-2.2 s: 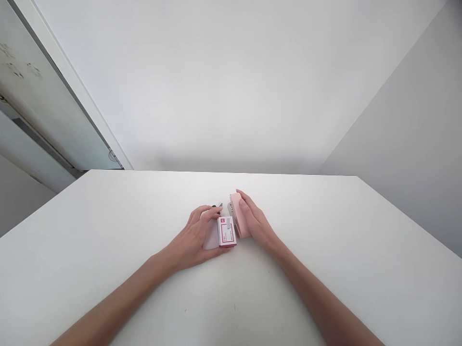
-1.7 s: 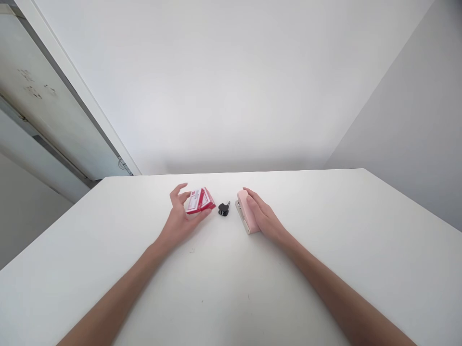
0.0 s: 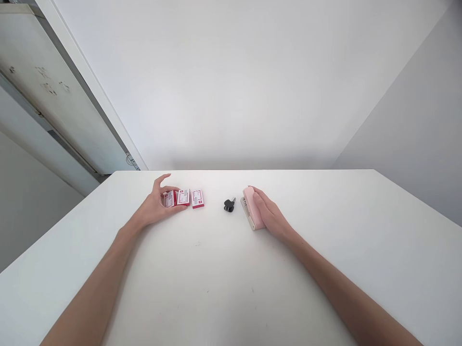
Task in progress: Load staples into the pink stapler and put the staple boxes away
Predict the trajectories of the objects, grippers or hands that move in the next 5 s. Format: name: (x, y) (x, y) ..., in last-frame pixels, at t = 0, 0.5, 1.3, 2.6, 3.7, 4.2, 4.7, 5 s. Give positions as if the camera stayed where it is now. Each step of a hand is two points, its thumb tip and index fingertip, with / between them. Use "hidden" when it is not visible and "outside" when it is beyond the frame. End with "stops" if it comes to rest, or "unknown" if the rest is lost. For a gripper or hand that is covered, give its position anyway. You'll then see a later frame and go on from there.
pink stapler: (253, 209) (253, 209) (250, 206) (251, 204) (238, 212) (237, 214) (235, 218) (235, 219)
red and white staple box: (169, 199) (155, 203) (132, 209) (143, 211) stops
red and white staple box: (183, 197) (186, 202) hidden (154, 204) stops
red and white staple box: (198, 198) (198, 199) (163, 193) hidden (158, 196) stops
left hand: (185, 207)/(171, 176) (201, 208)/(201, 188) (168, 192)/(162, 185) (184, 197)/(184, 190) (231, 218)/(229, 220) (234, 223)/(231, 221) (235, 228)/(235, 224) (236, 228)/(234, 226)
right hand: (256, 193)/(247, 188) (256, 193)/(246, 188) (245, 206)/(246, 188) (248, 204)/(246, 193) (237, 216)/(235, 209) (237, 214)/(235, 206) (237, 217)/(231, 211) (238, 218)/(231, 209)

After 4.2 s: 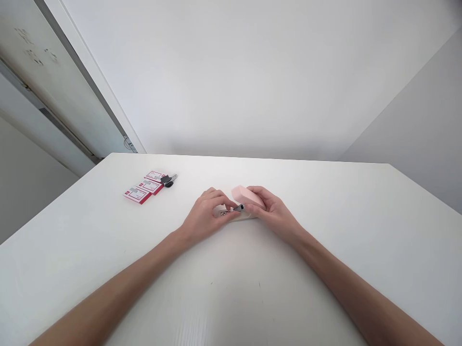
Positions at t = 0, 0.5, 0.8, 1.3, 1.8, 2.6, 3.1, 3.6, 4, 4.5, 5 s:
pink stapler: (244, 204) (242, 208) (242, 209) (242, 212) (242, 215) (247, 210) (250, 209) (249, 209) (247, 208) stops
left hand: (240, 213)/(236, 211) (241, 219)/(241, 215) (241, 219)/(240, 217) (237, 218)/(242, 221) (239, 217)/(243, 219) (205, 177)/(203, 181) (179, 182)/(184, 183) (192, 183)/(195, 178) (227, 208)/(228, 209) (218, 199)/(224, 182) (233, 215)/(247, 206)
right hand: (246, 204)/(241, 195) (246, 207)/(238, 200) (247, 208)/(238, 198) (249, 211)/(238, 207) (251, 210)/(239, 205) (255, 197)/(248, 192) (259, 196)/(250, 191) (258, 196)/(250, 190) (253, 198)/(246, 191) (244, 210)/(243, 202) (238, 213)/(234, 204)

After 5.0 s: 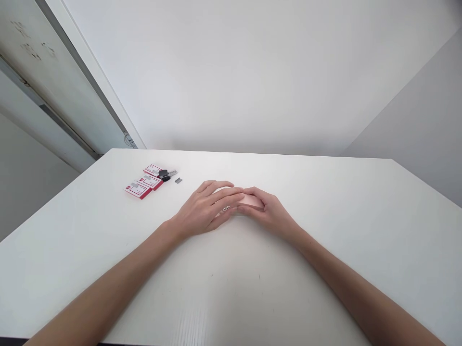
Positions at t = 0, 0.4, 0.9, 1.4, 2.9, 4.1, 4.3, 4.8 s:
pink stapler: (245, 202) (217, 185) (186, 173) (180, 179) stops
red and white staple box: (138, 189) (138, 189) (138, 189) (138, 189) (138, 193) (184, 244) (226, 233) (235, 221)
small metal staple strip: (178, 181) hidden hidden hidden hidden hidden hidden (239, 235)
left hand: (233, 208)/(247, 200) (218, 185)/(213, 184) (182, 172)/(192, 169) (220, 193)/(225, 182) (149, 205)/(163, 187) (176, 277)/(197, 249) (215, 257)/(234, 235) (224, 249)/(245, 237)
right hand: (238, 206)/(234, 197) (248, 195)/(250, 176) (248, 195)/(248, 181) (269, 197)/(260, 200) (269, 203)/(260, 205) (264, 210)/(253, 213) (249, 226)/(239, 227) (239, 227)/(238, 232)

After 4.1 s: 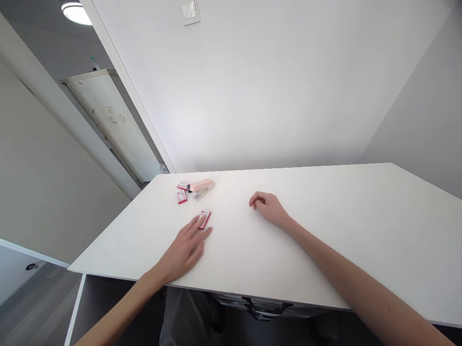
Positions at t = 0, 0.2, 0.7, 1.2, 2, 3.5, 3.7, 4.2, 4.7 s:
red and white staple box: (204, 219) (227, 212) (232, 207) (232, 206) (230, 204) (242, 219) (245, 225) stops
small metal staple strip: hidden hidden (238, 219) (253, 249) (253, 249) (239, 212) (236, 218) hidden hidden
left hand: (200, 246)/(213, 231) (224, 235)/(237, 222) (230, 231)/(244, 223) (237, 210)/(230, 204) (237, 209)/(233, 200) (238, 224)/(237, 213) (241, 227)/(241, 217) (240, 225)/(240, 216) (240, 218)/(242, 215)
right hand: (258, 205)/(251, 208) (246, 215)/(240, 216) (240, 216)/(240, 221) (245, 203)/(244, 207) (244, 204)/(244, 199) (238, 213)/(241, 213) (237, 220)/(240, 220) (247, 204)/(247, 208) (246, 210)/(244, 213)

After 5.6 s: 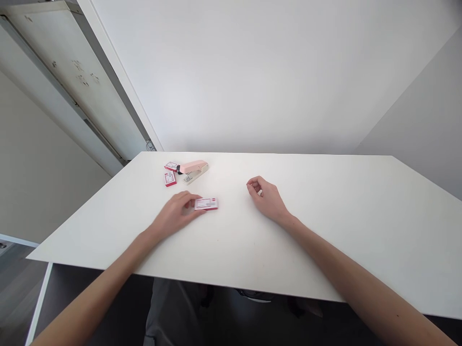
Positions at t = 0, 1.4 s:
red and white staple box: (206, 204) (152, 198)
left hand: (204, 210)/(202, 201) (175, 234)/(168, 253)
right hand: (250, 187)/(248, 188) (268, 230)/(272, 211)

